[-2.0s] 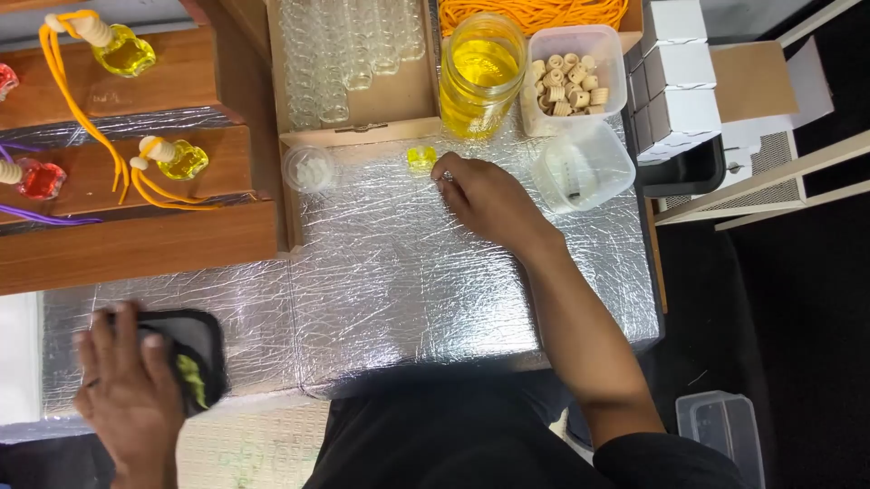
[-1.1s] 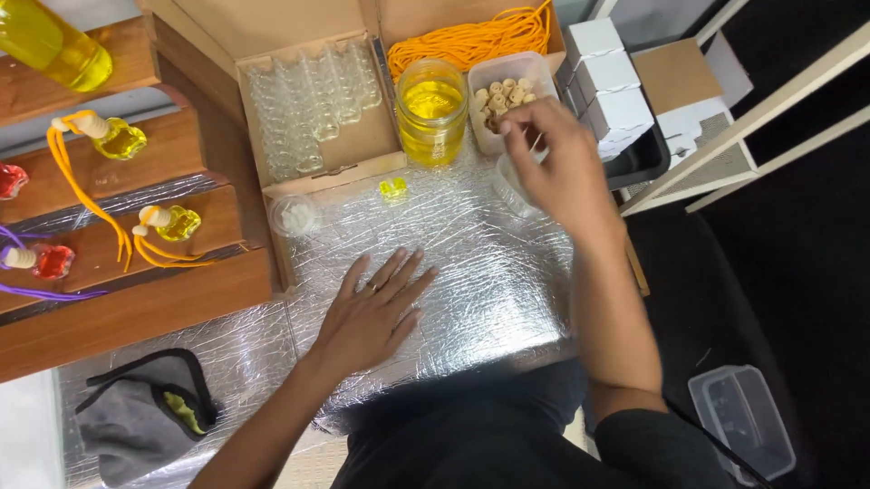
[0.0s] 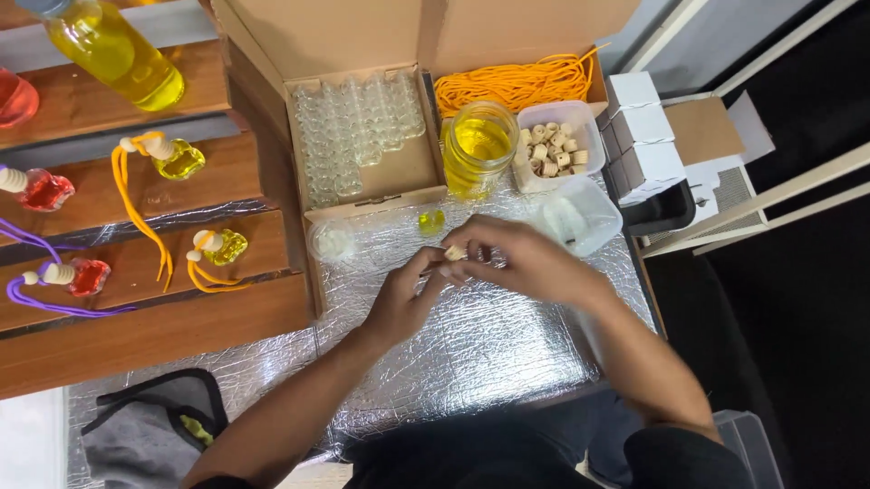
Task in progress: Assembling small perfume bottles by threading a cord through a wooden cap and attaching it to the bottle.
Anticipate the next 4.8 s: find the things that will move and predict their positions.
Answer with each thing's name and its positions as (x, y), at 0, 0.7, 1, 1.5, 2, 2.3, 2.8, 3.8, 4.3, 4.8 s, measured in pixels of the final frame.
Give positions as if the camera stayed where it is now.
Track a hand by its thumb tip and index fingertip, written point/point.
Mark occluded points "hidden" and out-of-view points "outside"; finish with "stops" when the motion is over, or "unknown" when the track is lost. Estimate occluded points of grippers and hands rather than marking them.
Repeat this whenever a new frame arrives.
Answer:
orange cord: hidden hidden hidden hidden hidden hidden hidden hidden (728, 111) (478, 321)
left hand: (447, 274)/(458, 268) (438, 260)/(448, 260) (439, 260)/(442, 261) (442, 264)/(444, 253) (437, 261)/(442, 248) (448, 271)/(454, 258) (452, 289)/(465, 280) stops
right hand: (463, 268)/(442, 247) (443, 267)/(433, 244) (443, 272)/(436, 249) (447, 263)/(441, 247) (440, 277)/(447, 249) (503, 242)/(501, 239) (511, 68)/(501, 64) unknown

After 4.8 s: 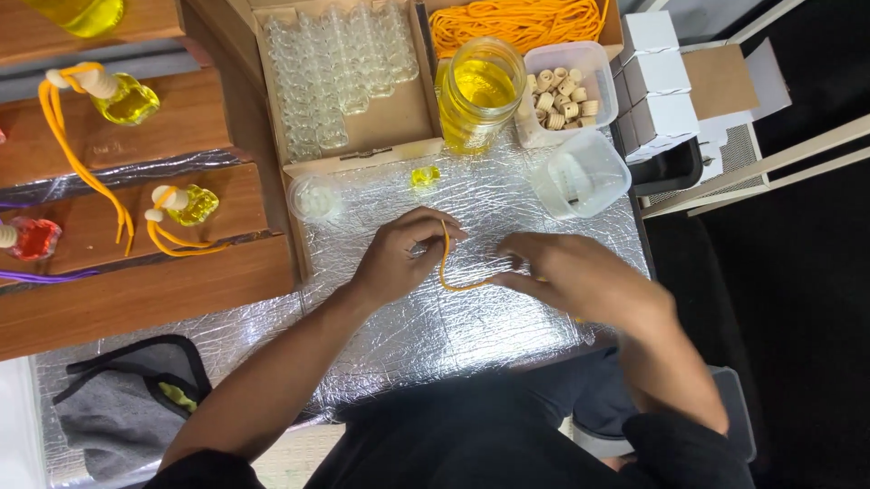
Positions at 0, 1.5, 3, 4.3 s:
orange cord: (478, 285) (458, 208) (471, 230) (444, 208)
left hand: (447, 238)/(461, 237) (425, 206)/(435, 190) (430, 214)/(416, 193) (416, 207)/(418, 206)
right hand: (502, 276)/(493, 254) (445, 205)/(448, 202) (444, 200)/(434, 193) (436, 218)/(430, 194)

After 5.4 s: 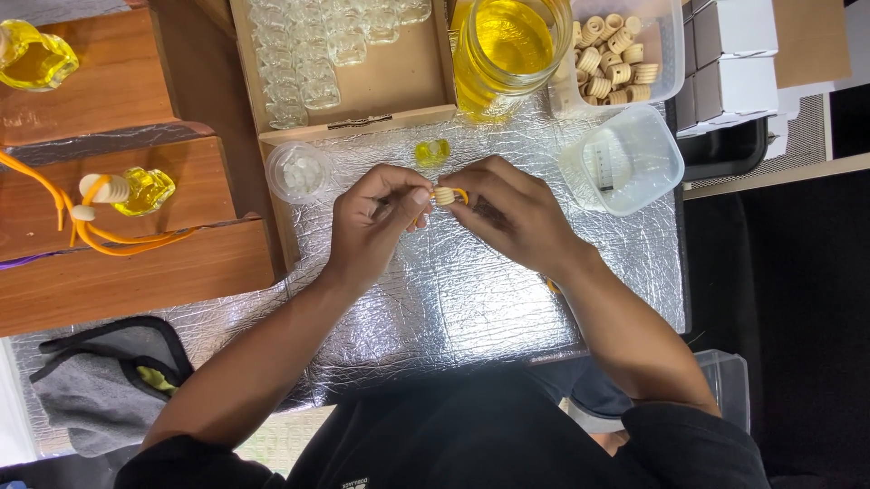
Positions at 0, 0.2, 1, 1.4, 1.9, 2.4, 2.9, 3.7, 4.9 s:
ribbed wooden cap: (443, 196) (446, 193) (463, 175) (471, 169) (466, 179) (455, 189) (471, 174) (458, 189) (440, 217)
orange cord: (464, 196) (465, 193) (476, 175) (459, 183) (455, 187) (440, 200) (456, 188) (445, 194) (434, 212)
left hand: (423, 195)/(428, 187) (427, 196)/(433, 185) (440, 214)/(447, 170) (450, 239)/(458, 167) (435, 217)/(447, 178) (436, 212)/(441, 186) (443, 232)/(457, 170) (438, 218)/(445, 182) (418, 208)/(433, 180)
right hand: (453, 200)/(440, 180) (454, 197)/(443, 179) (466, 182)/(459, 163) (476, 175)/(468, 156) (469, 187)/(458, 167) (458, 195)/(451, 177) (473, 181)/(469, 159) (461, 195)/(452, 178) (441, 220)/(439, 202)

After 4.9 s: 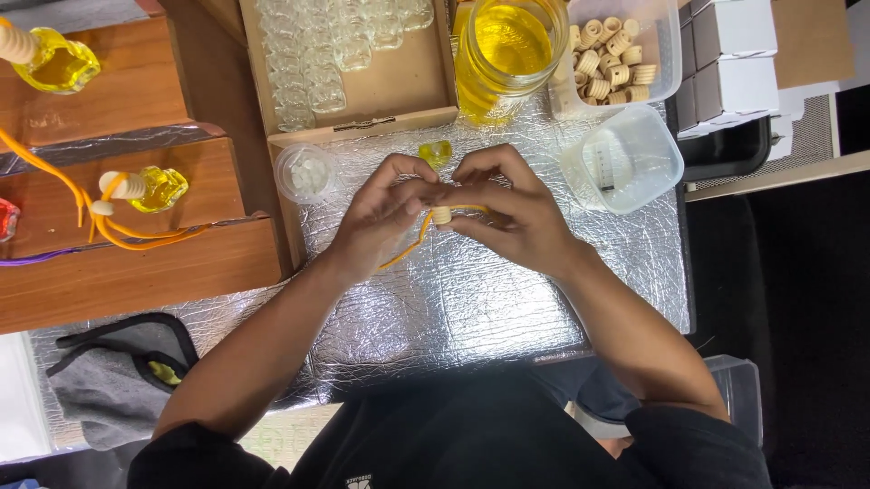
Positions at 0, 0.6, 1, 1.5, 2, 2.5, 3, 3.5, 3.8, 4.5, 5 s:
small glass bottle of yellow perfume: (434, 152) (434, 152) (434, 152) (434, 152) (434, 152) (434, 152) (466, 225) (449, 197) (447, 204) stops
ribbed wooden cap: (442, 215) (447, 224) (482, 171) (464, 191) (454, 191) (464, 182) (471, 159) (471, 161) (457, 176) stops
orange cord: (436, 209) (443, 242) (474, 190) (458, 191) (448, 191) (455, 183) (461, 159) (459, 162) (449, 183) stops
left hand: (421, 206)/(436, 179) (446, 236)/(445, 192) (454, 288)/(454, 278) (420, 198)/(417, 244) (413, 191)/(419, 187) (423, 195)/(449, 184) (448, 244)/(461, 243) (447, 227)/(453, 218) (446, 225)/(447, 211) (428, 193)/(450, 189) (426, 195)/(452, 191)
right hand: (443, 217)/(441, 199) (448, 231)/(433, 212) (483, 179)/(476, 165) (464, 189)/(459, 179) (455, 194)/(450, 182) (461, 185)/(457, 172) (469, 160)/(470, 153) (469, 164)/(462, 146) (462, 178)/(448, 157) (457, 181)/(450, 157) (457, 183)/(446, 163)

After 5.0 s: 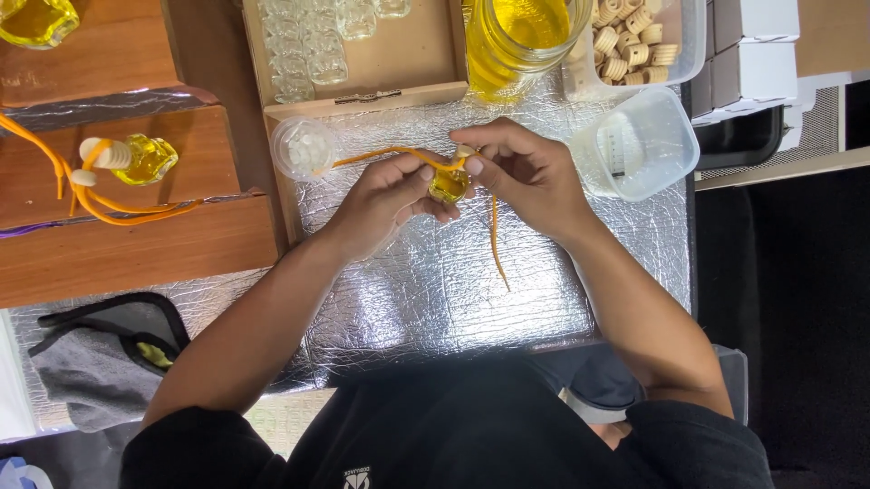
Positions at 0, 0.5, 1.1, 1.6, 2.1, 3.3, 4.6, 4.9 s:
left hand: (433, 174)/(458, 171) (456, 204)/(455, 173) (441, 188)/(445, 161) (445, 186)/(445, 167) (450, 201)/(447, 167) (436, 172)/(449, 176) (437, 177)/(466, 174) (451, 197)/(465, 180)

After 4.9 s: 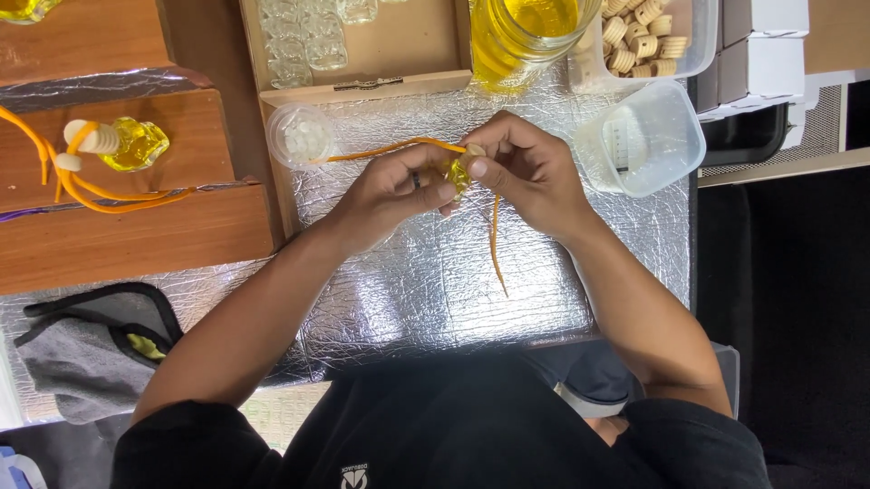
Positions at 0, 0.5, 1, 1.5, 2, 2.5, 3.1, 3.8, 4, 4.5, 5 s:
small glass bottle of yellow perfume: (458, 175) (457, 179) (452, 183) (453, 180) (448, 175) (448, 169) (443, 167) (444, 164) (444, 159) (445, 171) (456, 154)
left hand: (454, 189)/(467, 172) (447, 182)/(464, 168) (453, 190)/(458, 174) (458, 197)/(461, 183) (460, 193)/(458, 179) (458, 191)/(459, 177) (459, 184)/(451, 185) (456, 184)/(450, 171) (451, 182)/(449, 162) (442, 179)/(453, 172) (414, 156)/(421, 145)
right hand: (470, 163)/(460, 147) (454, 169)/(443, 154) (441, 184)/(435, 161) (452, 176)/(446, 160) (458, 167)/(453, 154) (457, 165)/(448, 153) (458, 163)/(456, 161) (454, 160)/(450, 155) (451, 161)/(449, 150) (455, 159)/(439, 142) (459, 159)/(457, 132)

